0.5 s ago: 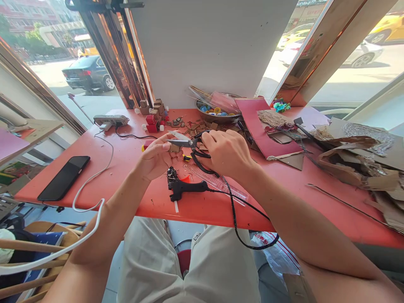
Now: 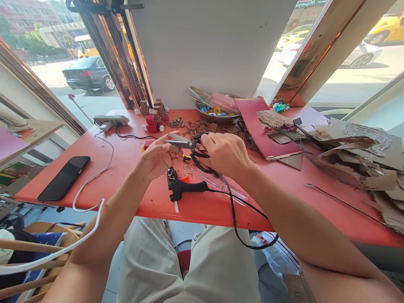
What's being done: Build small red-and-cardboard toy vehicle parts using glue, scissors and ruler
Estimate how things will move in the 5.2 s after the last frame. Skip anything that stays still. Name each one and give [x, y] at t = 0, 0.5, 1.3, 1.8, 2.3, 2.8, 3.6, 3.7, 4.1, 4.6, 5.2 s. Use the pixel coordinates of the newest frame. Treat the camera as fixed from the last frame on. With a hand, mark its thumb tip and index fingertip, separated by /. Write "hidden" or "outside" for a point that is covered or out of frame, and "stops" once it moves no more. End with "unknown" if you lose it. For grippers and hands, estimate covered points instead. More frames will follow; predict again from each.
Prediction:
black-handled scissors: [194, 146] [202, 146] [191, 150] [191, 151] [191, 151] [190, 150] [201, 143] [209, 142] [215, 149] stops
small brown cardboard piece: [174, 148] [172, 140] [170, 140] [171, 141] [170, 143] [169, 143] [169, 141] [170, 140] [169, 140] [171, 141] [141, 137]
left hand: [172, 147]/[181, 123] [172, 144]/[166, 120] [173, 144]/[161, 123] [174, 147]/[164, 125] [172, 148]/[165, 124] [170, 149]/[164, 125] [170, 149]/[159, 131] [170, 147]/[160, 135] [168, 145]/[161, 135] [172, 146]/[164, 136] [143, 144]/[138, 133]
right hand: [192, 153]/[197, 144] [193, 151]/[196, 150] [187, 158]/[192, 155] [188, 158]/[192, 152] [186, 157]/[195, 153] [187, 157]/[194, 155] [193, 149]/[200, 150] [203, 146]/[211, 148] [213, 153]/[221, 151] [219, 155]/[222, 152] [214, 155]/[219, 151]

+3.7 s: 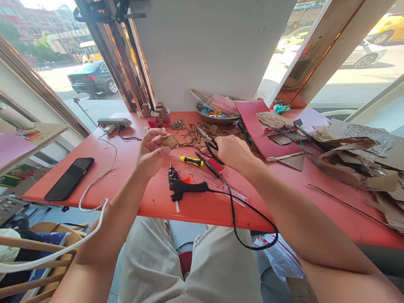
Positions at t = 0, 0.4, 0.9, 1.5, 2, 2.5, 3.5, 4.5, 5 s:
black-handled scissors: [210, 143] [215, 151] stops
small brown cardboard piece: [170, 141] [170, 141] [172, 142] [143, 139] [151, 141] stops
left hand: [171, 148]/[161, 136] [169, 147]/[163, 137] [173, 147]/[166, 138] [145, 146]/[140, 135] [152, 147]/[151, 135] [153, 148]/[149, 138] [122, 131]/[113, 130] [125, 122]/[114, 137] [122, 117]/[122, 135]
right hand: [203, 147]/[211, 150] [213, 155]/[221, 152] [219, 156]/[223, 153] [215, 156]/[219, 153] [217, 155]/[221, 152] [217, 155]/[222, 152] [219, 155]/[221, 152] [219, 154]/[221, 153] [222, 155]/[223, 155]

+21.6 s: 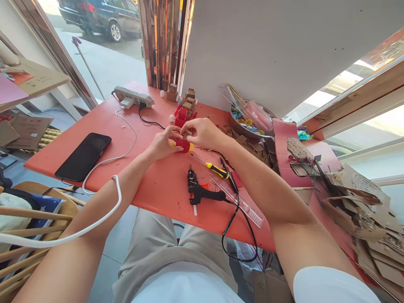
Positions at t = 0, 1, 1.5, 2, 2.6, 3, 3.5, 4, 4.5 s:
left hand: [181, 149]/[179, 133] [181, 149]/[180, 133] [183, 149]/[180, 132] [183, 150]/[180, 132] [182, 149]/[179, 132] [176, 143]/[173, 127] [177, 147]/[174, 132] [167, 117]/[153, 112] [162, 114]/[153, 117]
right hand: [185, 137]/[179, 138] [181, 141]/[172, 141] [185, 143]/[171, 129] [182, 142]/[176, 138] [193, 142]/[185, 128] [230, 150]/[227, 153] [289, 139]/[292, 156] [249, 158]/[250, 161] [238, 174]/[236, 180]

